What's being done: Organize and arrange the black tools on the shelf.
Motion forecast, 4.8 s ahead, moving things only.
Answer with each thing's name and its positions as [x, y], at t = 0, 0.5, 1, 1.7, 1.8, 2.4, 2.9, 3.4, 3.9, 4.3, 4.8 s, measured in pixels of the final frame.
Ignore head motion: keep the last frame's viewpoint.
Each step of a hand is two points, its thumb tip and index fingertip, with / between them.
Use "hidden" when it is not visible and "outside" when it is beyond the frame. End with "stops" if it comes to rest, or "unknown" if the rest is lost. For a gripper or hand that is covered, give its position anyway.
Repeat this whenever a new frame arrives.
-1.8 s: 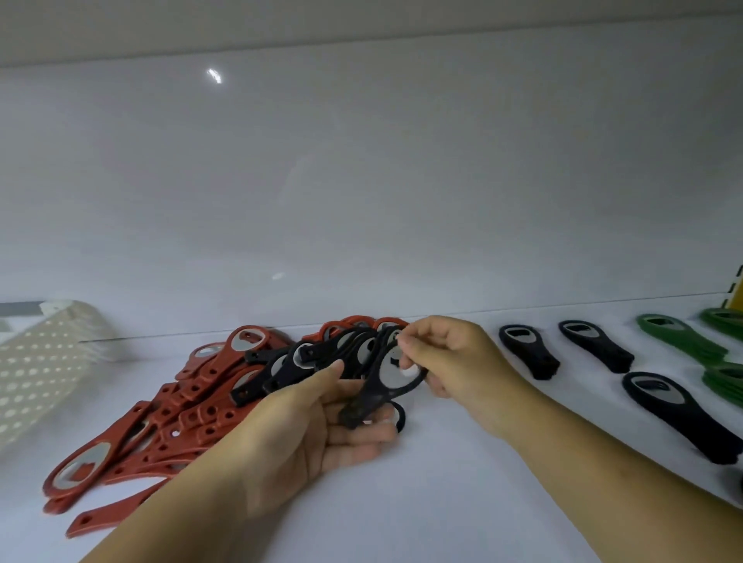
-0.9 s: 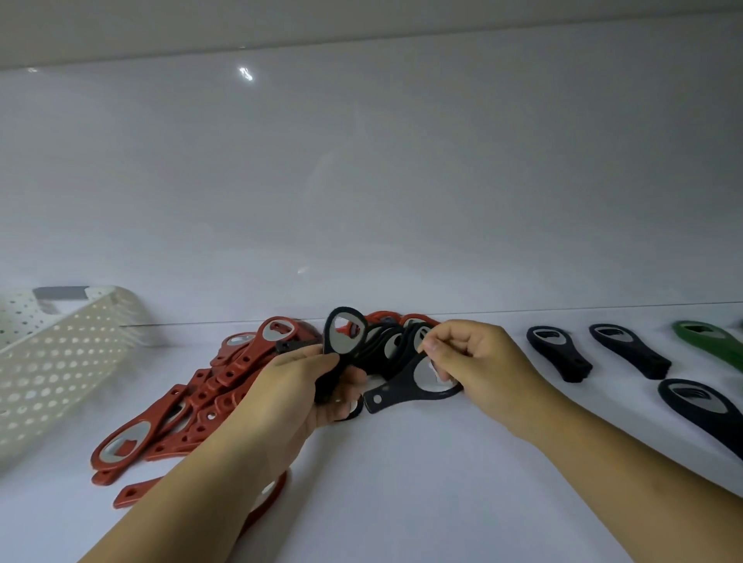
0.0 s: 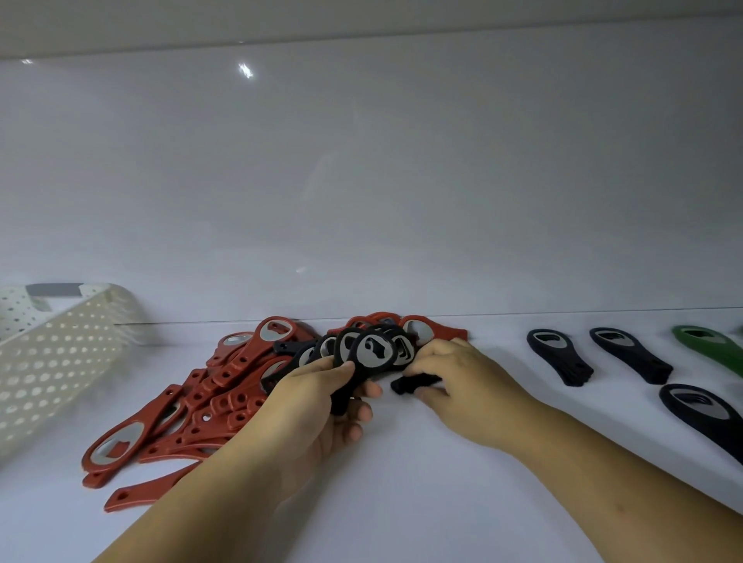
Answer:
stack of black bottle openers: [362, 366] [368, 373] [365, 367] [364, 370] [366, 372] [390, 407] [381, 452] [352, 378] [384, 375] [412, 387] [398, 388]
left hand: [351, 366]/[370, 369] [359, 372]/[381, 374] [367, 367]/[387, 368] [361, 369]/[383, 360] [359, 367]/[382, 360] [385, 416]/[423, 397] [431, 465]/[448, 459] [391, 373]/[408, 370] [417, 394]/[419, 364] [427, 429]/[427, 352] [417, 419]/[419, 343]
right hand: [407, 377]/[392, 358] [468, 305]/[464, 284] [370, 410]/[363, 406] [434, 352]/[436, 361] [452, 325]/[455, 348] [407, 356]/[407, 360] [373, 384]/[382, 395] [375, 385]/[390, 389] [366, 450]/[361, 432] [390, 441]/[391, 427] [385, 454]/[393, 433]

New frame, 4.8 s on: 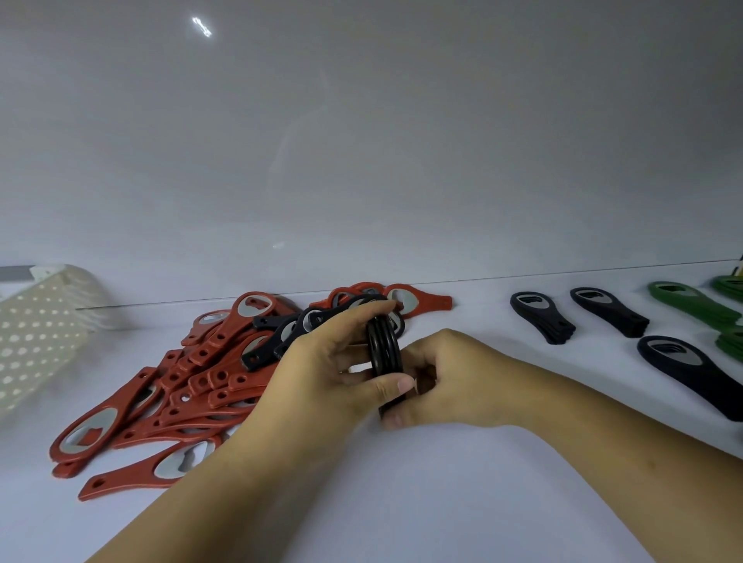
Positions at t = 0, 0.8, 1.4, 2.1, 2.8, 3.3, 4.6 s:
stack of black bottle openers: [385, 354] [387, 367] [443, 378] [618, 391] [618, 384] stops
stack of black bottle openers: hidden hidden [357, 319] [357, 319] [362, 317] [386, 279] [348, 338]
left hand: [406, 384]/[406, 306] [402, 379]/[393, 315] [414, 430]/[409, 327] [409, 407]/[419, 387] [389, 354]/[402, 366] [377, 344]/[386, 352] [357, 338]/[387, 343]
right hand: [375, 421]/[382, 400] [382, 426]/[402, 420] [449, 425]/[491, 444] [564, 334]/[643, 361] [367, 326]/[390, 318] [398, 292]/[402, 288] [376, 317]/[376, 309]

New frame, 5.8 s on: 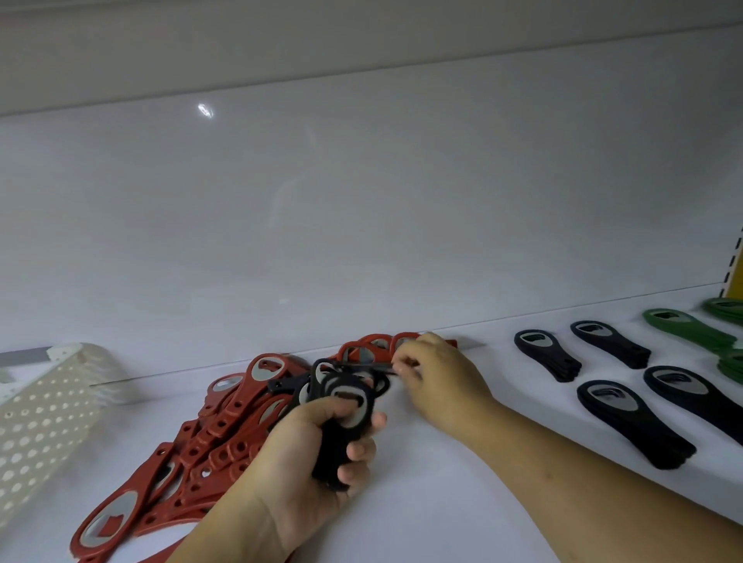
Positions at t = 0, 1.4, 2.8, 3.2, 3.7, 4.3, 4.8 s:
stack of black bottle openers: [340, 427] [359, 428] [456, 452] [463, 457] [443, 448] outside [697, 487]
left hand: [361, 407]/[379, 405] [388, 418]/[385, 411] [505, 547]/[512, 421] [511, 558]/[516, 417] [512, 499]/[466, 381] outside/[550, 512] [474, 474]/[495, 490]
right hand: [396, 357]/[390, 362] [380, 386]/[377, 408] [433, 537]/[452, 531] [443, 542]/[493, 557] [442, 532]/[475, 556] outside [565, 507]/outside

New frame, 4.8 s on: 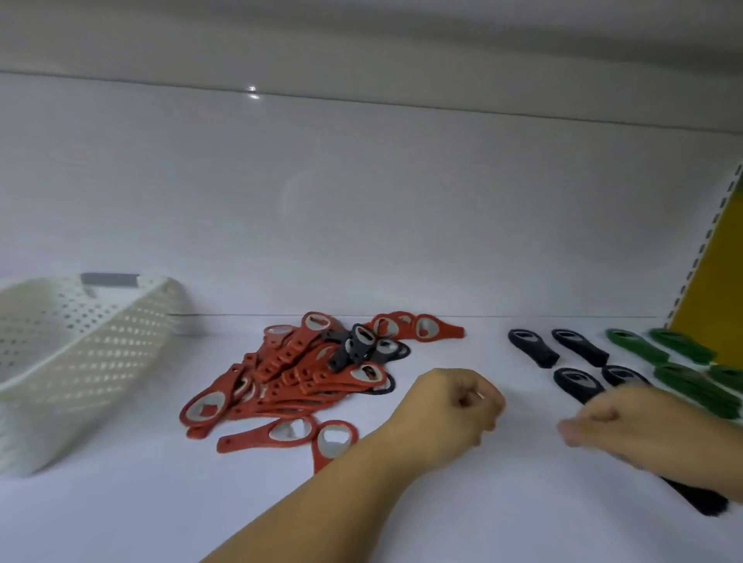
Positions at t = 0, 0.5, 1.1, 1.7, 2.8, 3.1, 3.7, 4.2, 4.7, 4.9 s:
stack of black bottle openers: [354, 346] [354, 346] [369, 338] [367, 322] [395, 369] [368, 357] [406, 375] [390, 353] [415, 346] [437, 350]
left hand: [491, 398]/[506, 407] [345, 333]/[332, 326] [356, 347]/[355, 337] [368, 324]/[374, 313] [422, 344]/[432, 352] [382, 341]/[397, 333] [426, 328]/[451, 363] [415, 332]/[405, 309] [438, 346]/[438, 322] [460, 371]/[462, 321]
right hand: [547, 424]/[598, 456] [424, 361]/[446, 378] [422, 359]/[421, 370] [400, 356]/[396, 349] [415, 330]/[412, 325] [397, 372]/[391, 353] [418, 326]/[420, 338] [415, 338]/[425, 357] [401, 390]/[407, 386] [422, 386]/[444, 386]

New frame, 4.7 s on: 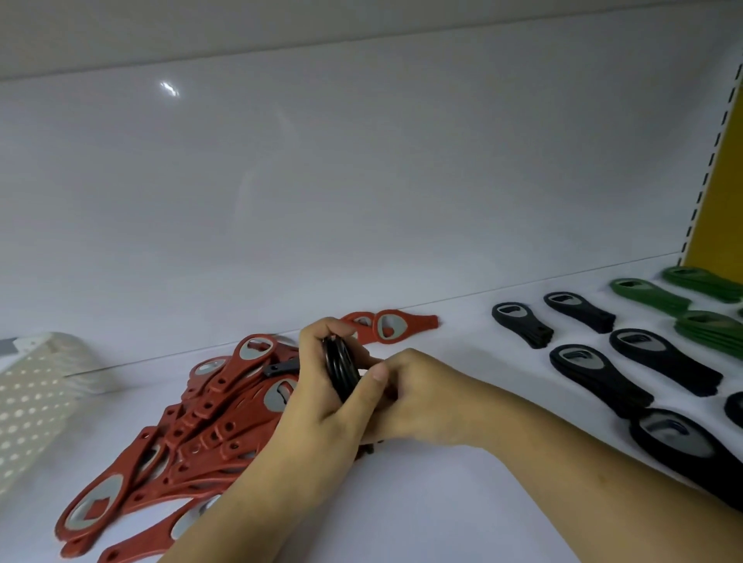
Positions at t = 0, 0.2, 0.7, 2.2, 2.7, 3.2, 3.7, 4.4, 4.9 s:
stack of black bottle openers: [345, 374] [378, 372] [380, 384] [463, 334] stops
pair of black bottle openers: hidden hidden hidden hidden hidden [324, 411] [336, 408] [365, 360] [370, 384]
left hand: [380, 364]/[366, 337] [411, 396]/[401, 327] [405, 408]/[406, 346] [370, 385]/[373, 402] [378, 393]/[390, 402] [322, 422]/[334, 383] [264, 407]/[296, 403] [309, 378]/[322, 353] [328, 381]/[326, 387]
right hand: [341, 433]/[344, 429] [373, 416]/[397, 415] [371, 443]/[399, 434] [482, 359]/[499, 339] [381, 372]/[392, 381] [345, 409]/[316, 382] [340, 397]/[342, 396] [378, 330]/[377, 327] [377, 337]/[371, 352]

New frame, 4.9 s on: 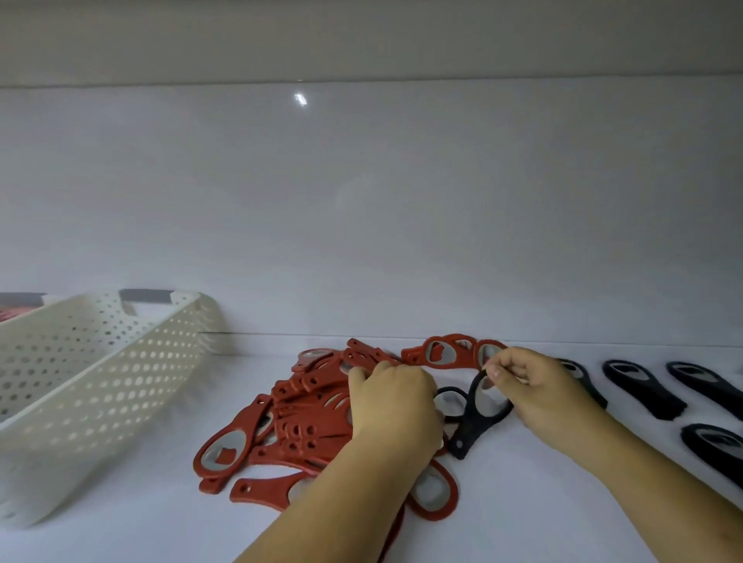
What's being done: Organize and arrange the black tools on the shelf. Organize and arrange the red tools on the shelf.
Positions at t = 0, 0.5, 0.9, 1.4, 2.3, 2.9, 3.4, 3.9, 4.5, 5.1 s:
pair of black bottle openers: [479, 410] [473, 421] [483, 391] [493, 409] [449, 365] [469, 390] [504, 420] [495, 422] [679, 490] hidden
left hand: [432, 395]/[427, 401] [450, 405]/[434, 401] [452, 359]/[448, 378] [487, 388]/[490, 401] [439, 358]/[441, 329] [475, 391]/[466, 324] [519, 442]/[527, 367] [503, 424]/[508, 365] [500, 440]/[520, 437] [482, 450]/[511, 456]
right hand: [487, 364]/[480, 378] [481, 381]/[473, 388] [509, 353]/[497, 365] [487, 346]/[474, 354] [472, 394]/[486, 414] [478, 448]/[495, 466] [493, 461]/[502, 459] [495, 461]/[496, 457] [686, 532]/outside [499, 375]/[514, 344]

